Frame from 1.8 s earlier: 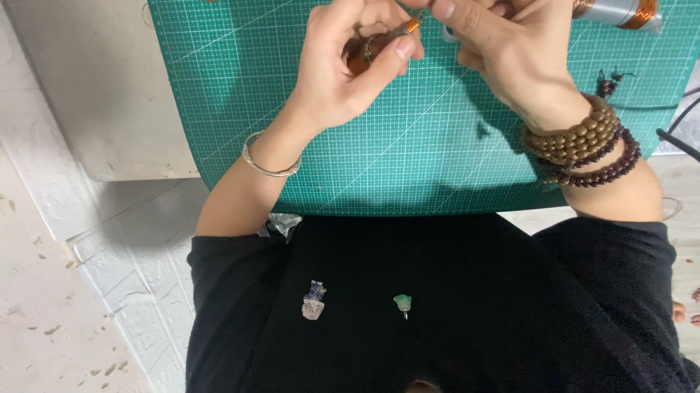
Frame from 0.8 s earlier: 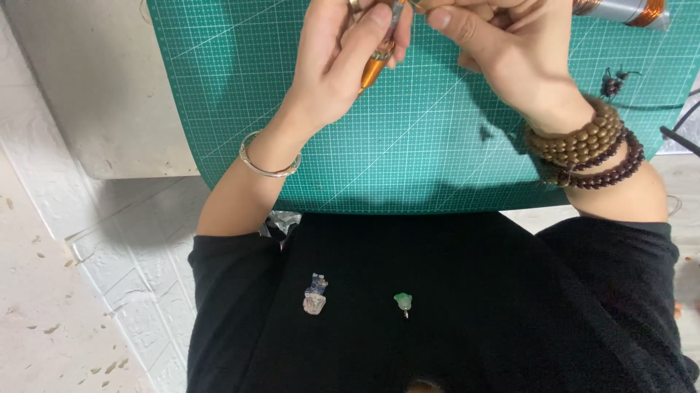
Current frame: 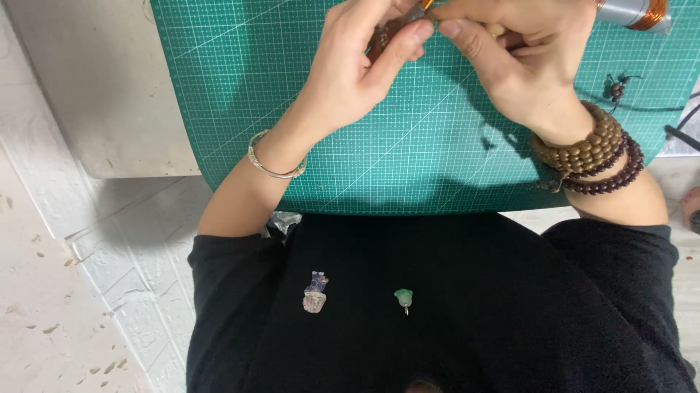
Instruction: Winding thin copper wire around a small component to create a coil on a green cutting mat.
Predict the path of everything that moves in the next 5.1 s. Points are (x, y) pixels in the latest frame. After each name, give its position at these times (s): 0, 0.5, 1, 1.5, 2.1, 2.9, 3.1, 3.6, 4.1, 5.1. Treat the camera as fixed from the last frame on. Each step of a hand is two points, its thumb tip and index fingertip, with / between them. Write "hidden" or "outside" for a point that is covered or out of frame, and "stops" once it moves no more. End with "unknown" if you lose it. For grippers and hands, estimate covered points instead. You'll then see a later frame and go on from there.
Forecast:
small brown component with orange ends: (398, 26) (404, 20) (400, 25) (391, 23) (401, 25) (405, 30) (404, 31) (410, 9) (430, 52) (434, 38)
left hand: (425, 27)/outside (410, 24)/(426, 28) (422, 29)/(427, 10) (412, 27)/(427, 16) (426, 27)/(419, 7) (426, 35)/(430, 22) (427, 36)/(427, 20) (419, 13)/outside (448, 49)/(429, 35) (429, 40)/(435, 20)
right hand: (446, 16)/(436, 19) (442, 21)/(439, 20) (448, 22)/(443, 27) (444, 22)/(441, 23) (443, 20)/(440, 25) (448, 25)/(445, 31) (450, 27)/(446, 30) (445, 19)/(436, 19) (443, 25)/(445, 26) (454, 15)/(457, 18)

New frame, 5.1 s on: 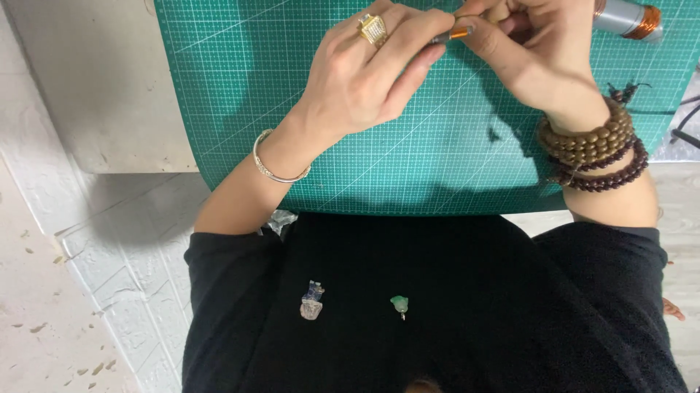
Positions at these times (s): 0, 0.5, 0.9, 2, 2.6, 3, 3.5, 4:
small brown component with orange ends: (441, 39) (423, 9) (438, 41) (408, 22) (419, 25) (425, 46) (413, 53) (411, 47)
thin copper wire strand: hidden hidden hidden (435, 21) (436, 31) (435, 35) (426, 36) (424, 33)
left hand: (436, 42)/(443, 21) (425, 13)/outside (441, 43)/(433, 27) (424, 18)/(425, 18) (427, 26)/(424, 4) (435, 43)/(418, 43) (421, 52)/(402, 54) (421, 47)/(408, 47)
right hand: (458, 18)/(461, 21) (445, 30)/(449, 32) (452, 15)/(458, 21) (443, 18)/(452, 32) (440, 34)/(446, 33) (448, 20)/(446, 24) (433, 21)/(433, 25) (432, 23)/(433, 28)

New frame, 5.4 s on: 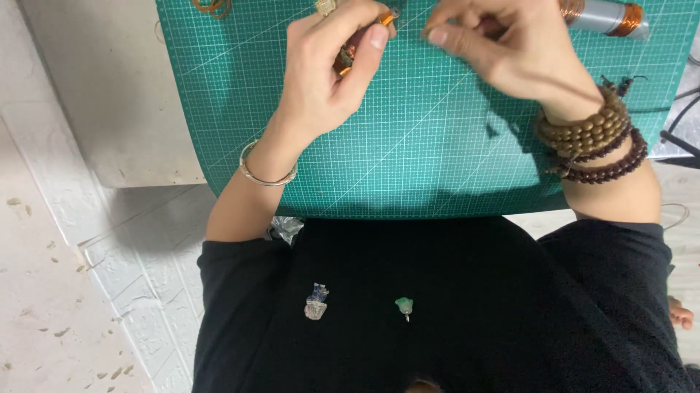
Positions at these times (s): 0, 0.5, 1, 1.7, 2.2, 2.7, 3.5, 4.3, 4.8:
small brown component with orange ends: (359, 42) (322, 24) (363, 42) (402, 67) (371, 44) (359, 53) (283, 85) outside outside
thin copper wire strand: (413, 32) hidden hidden (412, 55) (412, 35) (423, 14) hidden hidden hidden
left hand: (380, 31)/(390, 33) outside/(353, 28) (379, 31)/(380, 35) (412, 67)/(395, 63) (394, 32)/(397, 25) (392, 45)/(395, 26) (307, 74)/(302, 61) outside unknown

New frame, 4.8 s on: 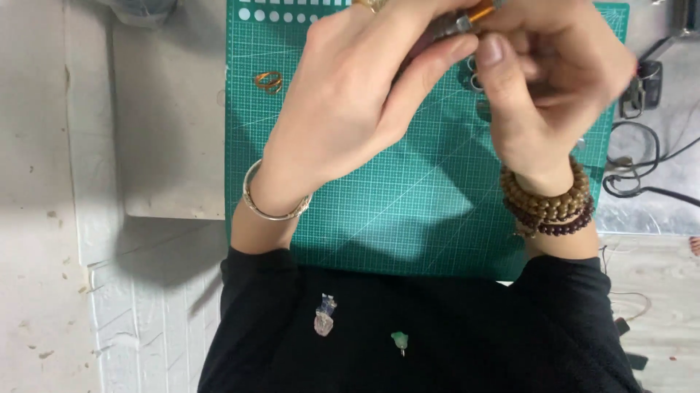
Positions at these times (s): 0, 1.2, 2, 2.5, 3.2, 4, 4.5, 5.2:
small brown component with orange ends: (435, 33) (389, 111) (394, 113) (406, 126) (417, 137) (397, 120) (388, 118) (395, 121)
thin copper wire strand: hidden (412, 110) (414, 117) (415, 122) (421, 126) (418, 120) (417, 118) (429, 115)
left hand: (459, 45)/(471, 3) (402, 110)/(415, 102) (406, 112)/(409, 101) (414, 126)/(414, 112) (424, 138)/(419, 127) (411, 121)/(413, 113) stops
right hand: (489, 46)/(479, 33) (420, 118)/(414, 114) (419, 124)/(414, 121) (418, 124)/(418, 122) (422, 120)/(421, 125) (421, 121)/(417, 124) (422, 124)/(418, 117) (435, 110)/(437, 103)

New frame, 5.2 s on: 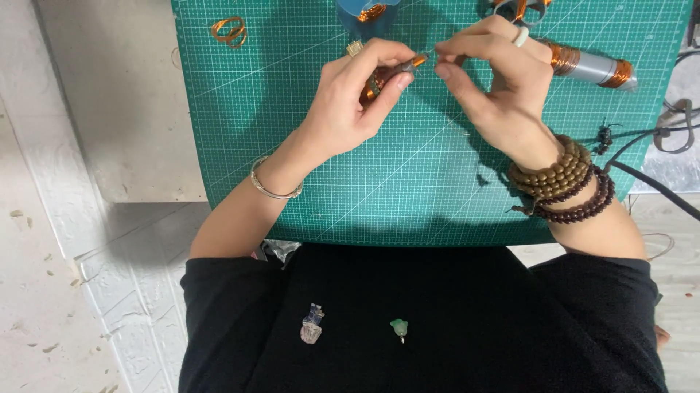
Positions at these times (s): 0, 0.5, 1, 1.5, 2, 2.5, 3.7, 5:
small brown component with orange ends: (387, 76) (398, 76) (400, 76) (392, 65) (396, 64) (417, 93) (399, 109) (397, 115)
thin copper wire strand: (431, 66) (433, 63) (435, 69) (428, 57) (413, 68) (425, 78) (411, 98) (410, 105)
left hand: (408, 75)/(412, 65) (411, 79)/(413, 65) (412, 78)/(416, 63) (405, 67)/(408, 52) (406, 64)/(408, 49) (419, 94)/(420, 84) (404, 108)/(395, 107) (401, 112)/(396, 112)
right hand: (438, 58)/(440, 48) (435, 63)/(441, 65) (436, 64)/(445, 79) (429, 62)/(436, 61) (421, 79)/(416, 71) (428, 70)/(440, 70) (412, 90)/(420, 93) (410, 98)/(415, 103)

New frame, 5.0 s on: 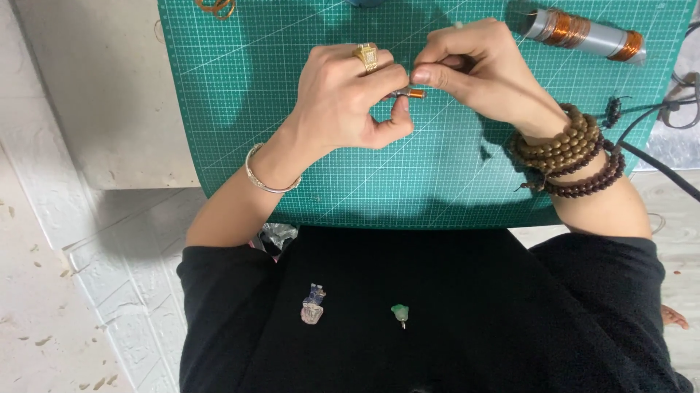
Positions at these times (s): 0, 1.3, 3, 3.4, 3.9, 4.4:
small brown component with orange ends: (398, 94) (373, 61) (407, 61) (408, 66) (401, 62) (386, 62)
thin copper wire strand: (410, 84) (404, 57) (422, 46) (421, 53) (421, 48) (415, 48)
left hand: (402, 91)/(397, 91) (394, 55)/(378, 71) (410, 63)/(404, 62) (410, 68)/(402, 70) (410, 62)/(405, 63) (402, 58)/(401, 65)
right hand: (411, 76)/(416, 82) (415, 63)/(410, 54) (434, 34)/(446, 39) (429, 38)/(432, 43) (425, 45)/(421, 51) (420, 47)/(430, 60)

